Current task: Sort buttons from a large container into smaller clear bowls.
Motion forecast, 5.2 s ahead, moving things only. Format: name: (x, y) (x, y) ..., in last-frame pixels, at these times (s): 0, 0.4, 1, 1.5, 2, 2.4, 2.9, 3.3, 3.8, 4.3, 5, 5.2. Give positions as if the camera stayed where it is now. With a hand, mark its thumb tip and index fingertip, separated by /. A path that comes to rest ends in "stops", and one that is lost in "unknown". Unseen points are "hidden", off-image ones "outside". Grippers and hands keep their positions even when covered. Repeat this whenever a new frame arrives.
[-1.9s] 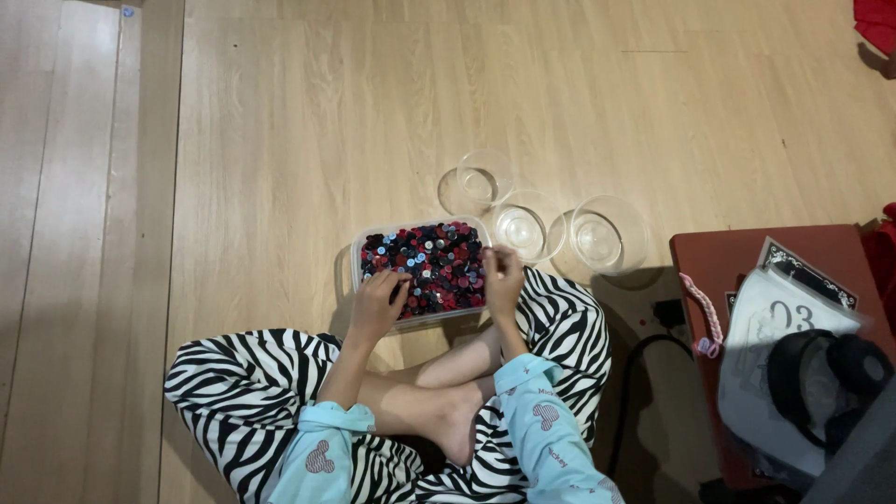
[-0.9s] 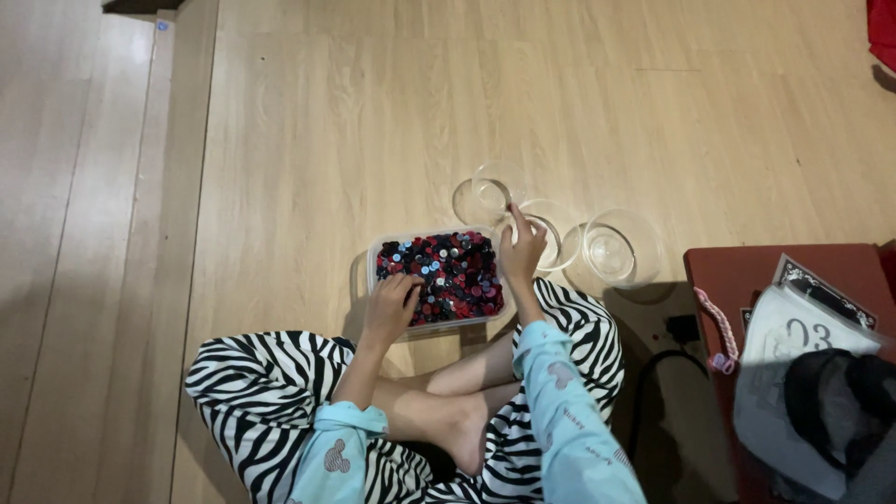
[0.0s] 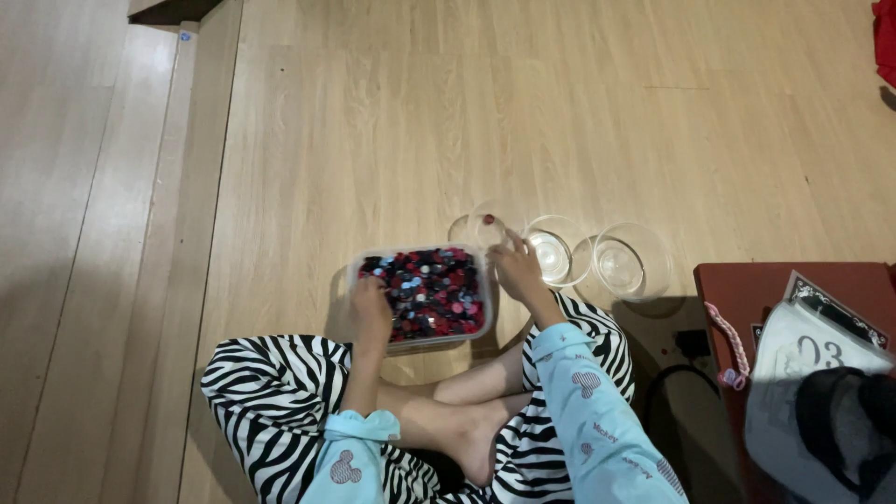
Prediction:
clear rectangular container of mixed buttons: (420, 294) (393, 292) stops
small clear round bowl: (496, 228) (496, 285) stops
left hand: (379, 292)/(383, 289) (405, 281)/(404, 274) (429, 293)/(433, 284) (416, 291)/(410, 280) (393, 282)/(401, 272) (381, 280)/(375, 247) (375, 285)/(354, 265) (382, 274)/(372, 261) (401, 274)/(405, 268) (424, 286)/(421, 285) (419, 280)/(422, 269) (426, 287)/(409, 252)
right hand: (498, 263)/(488, 259) (495, 311)/(488, 311) (488, 292)/(493, 294) (452, 286)/(453, 278) (435, 287)/(436, 282) (473, 275)/(473, 260) (451, 280)/(449, 274) (436, 290)/(429, 287) (405, 320)/(414, 313) (436, 296)/(440, 297) (427, 297)/(424, 282) (429, 298)/(427, 288)

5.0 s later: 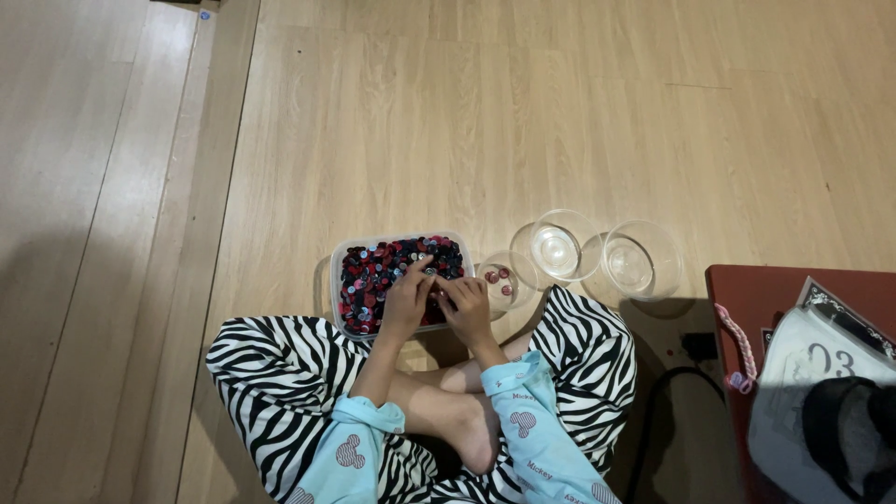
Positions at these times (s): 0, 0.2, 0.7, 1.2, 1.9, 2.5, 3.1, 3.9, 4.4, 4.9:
left hand: (431, 275)/(434, 263) (438, 282)/(422, 246) (426, 283)/(429, 270) (421, 283)/(416, 275) (423, 275)/(413, 268) (411, 281)/(405, 276) (431, 283)/(424, 271) (446, 302)/(441, 288) (437, 299)/(441, 294) (440, 276)/(434, 284)
right hand: (437, 292)/(435, 277) (440, 293)/(439, 282) (468, 282)/(472, 295) (492, 273)/(490, 294) (472, 278)/(468, 273) (449, 287)/(444, 276) (441, 294)/(435, 282) (493, 272)/(496, 266) (453, 283)/(451, 277) (445, 282)/(448, 276)

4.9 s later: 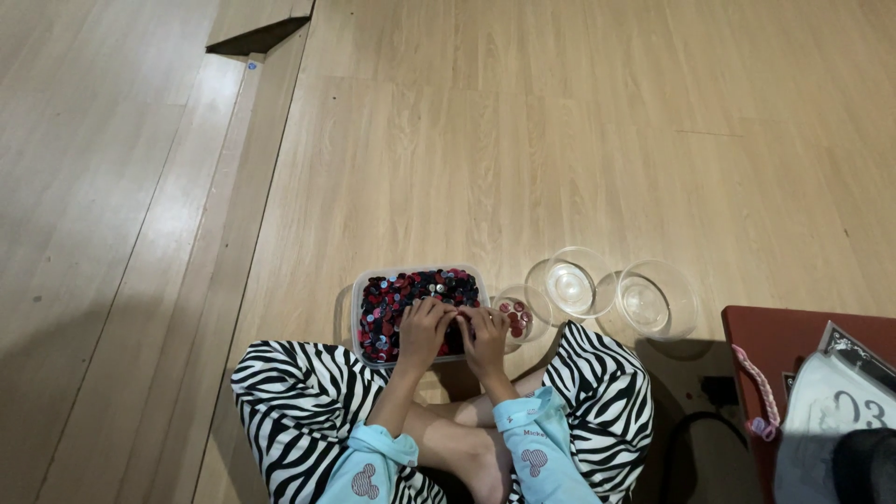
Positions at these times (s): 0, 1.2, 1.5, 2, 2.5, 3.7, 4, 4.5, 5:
left hand: (452, 310)/(447, 317) (460, 316)/(463, 314) (457, 315)/(460, 297) (464, 318)/(465, 316) (413, 292)/(406, 276) (435, 312)/(448, 295) (396, 301)/(398, 284) (416, 320)/(405, 316) (428, 313)/(423, 311)
right hand: (457, 316)/(460, 310) (469, 313)/(474, 308) (459, 318)/(465, 316) (465, 316)/(471, 323) (486, 311)/(489, 332) (466, 317)/(466, 311) (493, 305)/(495, 301) (505, 304)/(515, 297) (440, 335)/(443, 329)

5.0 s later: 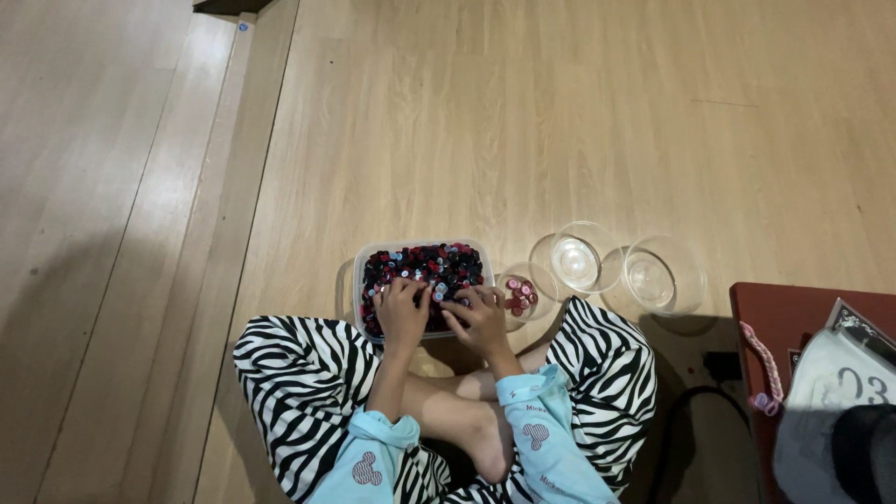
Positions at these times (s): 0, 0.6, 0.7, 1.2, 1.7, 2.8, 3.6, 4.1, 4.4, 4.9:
left hand: (430, 290)/(425, 288) (443, 287)/(439, 286) (449, 291)/(444, 291) (452, 296)/(450, 294) (430, 294)/(437, 283) (451, 291)/(446, 295) (420, 288)/(415, 277) (411, 276)/(417, 263) (453, 298)/(449, 296) (406, 279)/(403, 290)
right hand: (442, 312)/(445, 306) (450, 305)/(452, 305) (470, 296)/(472, 294) (498, 287)/(509, 283) (488, 285)/(493, 283) (457, 298)/(456, 285) (495, 295)/(503, 284) (487, 293)/(491, 283) (454, 305)/(453, 285) (480, 295)/(482, 313)

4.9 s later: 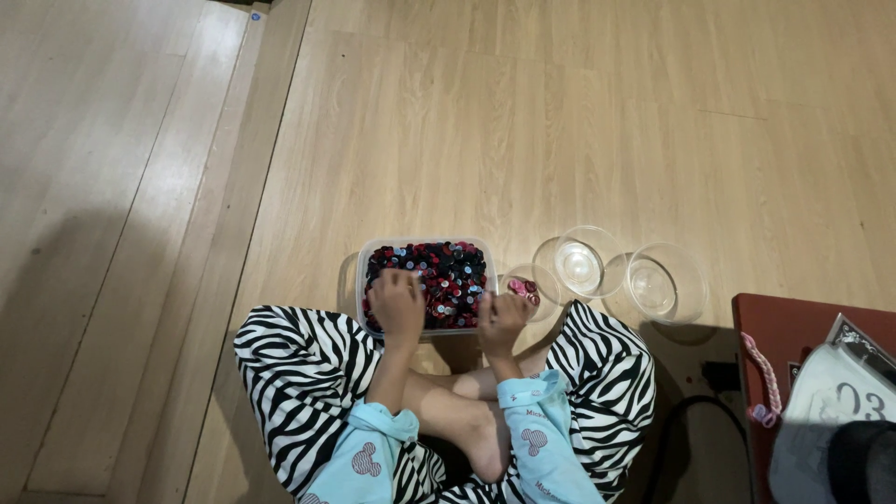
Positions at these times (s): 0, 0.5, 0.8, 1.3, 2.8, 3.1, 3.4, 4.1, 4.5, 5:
pink button: hidden (427, 273) (464, 287) hidden hidden hidden hidden hidden hidden hidden
left hand: (414, 274)/(411, 285) (424, 283)/(421, 270) (460, 293)/(462, 284) (419, 280)/(419, 265) (421, 289)/(425, 272) (426, 288)/(427, 271) (436, 282)/(436, 266) (442, 280)/(439, 282) (434, 278)/(432, 279) (438, 279)/(439, 276)
right hand: (488, 294)/(489, 312) (485, 290)/(491, 308) (467, 295)/(470, 279) (500, 289)/(504, 291) (470, 261)/(470, 253) (456, 266)/(462, 258) (451, 277)/(454, 266) (454, 277)/(444, 269) (444, 279)/(449, 265) (444, 281)/(447, 270)

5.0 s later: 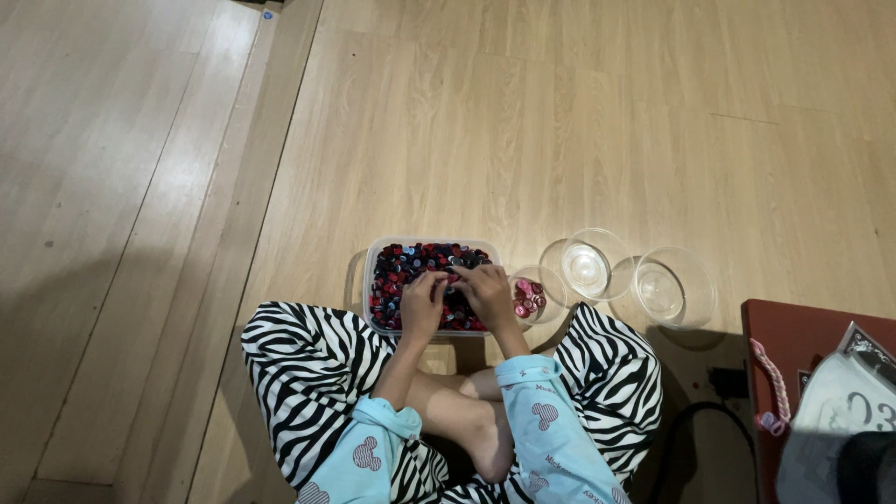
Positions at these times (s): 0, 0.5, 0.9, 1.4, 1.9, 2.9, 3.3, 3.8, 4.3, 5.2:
left hand: (446, 280)/(447, 277) (470, 299)/(461, 274) (421, 283)/(414, 279) (450, 299)/(466, 265) (457, 289)/(456, 274) (460, 286)/(456, 272) (470, 302)/(475, 265) (437, 281)/(434, 275) (440, 269)/(432, 271) (451, 287)/(445, 276)
right hand: (452, 282)/(455, 271) (504, 279)/(507, 284) (516, 286)/(519, 284) (472, 296)/(465, 291) (473, 296)/(465, 291) (471, 294)/(468, 274) (490, 291)/(490, 289) (481, 294)/(479, 292) (465, 316)/(465, 306) (497, 289)/(493, 287)

